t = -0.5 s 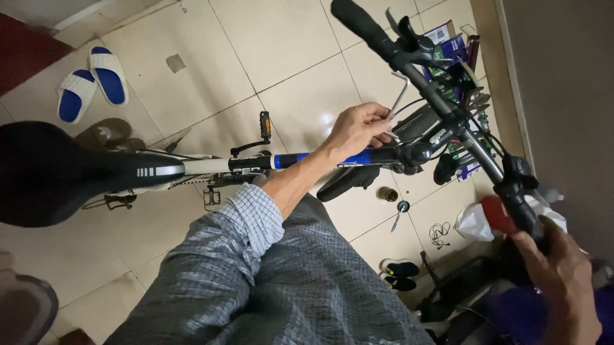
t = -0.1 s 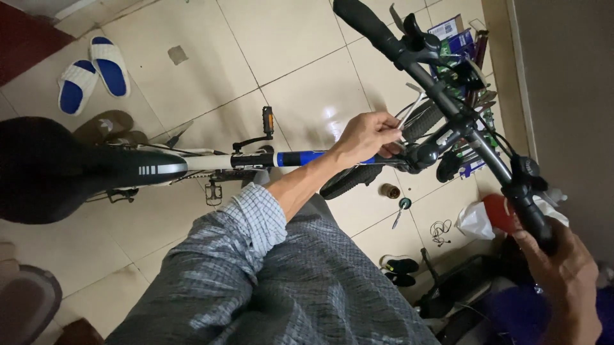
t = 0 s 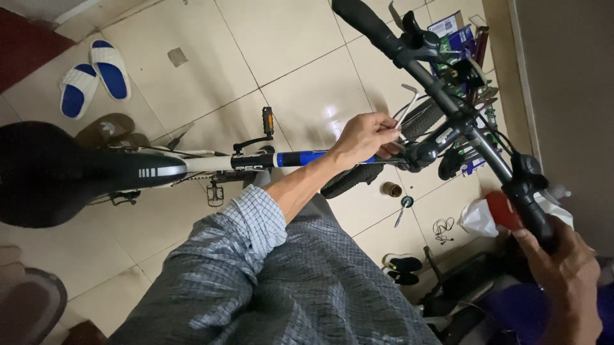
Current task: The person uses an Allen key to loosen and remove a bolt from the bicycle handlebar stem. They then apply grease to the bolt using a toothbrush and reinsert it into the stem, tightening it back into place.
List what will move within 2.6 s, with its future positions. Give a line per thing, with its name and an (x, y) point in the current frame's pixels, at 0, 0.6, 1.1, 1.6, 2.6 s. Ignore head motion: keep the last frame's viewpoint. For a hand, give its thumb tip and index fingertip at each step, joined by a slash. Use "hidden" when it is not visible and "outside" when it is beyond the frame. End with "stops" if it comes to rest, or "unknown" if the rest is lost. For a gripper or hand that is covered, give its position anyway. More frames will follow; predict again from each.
silver Allen key: (405, 112) (395, 144) (412, 133) (375, 170) (500, 239)
left hand: (397, 135)/(399, 133) (398, 137)/(401, 135) (398, 145)/(407, 137) (389, 151)/(393, 153) (492, 241)/(503, 237)
right hand: (518, 234)/(545, 226) (512, 234)/(542, 228) (511, 238)/(543, 233) (510, 240)/(547, 230) (505, 251)/(527, 238)

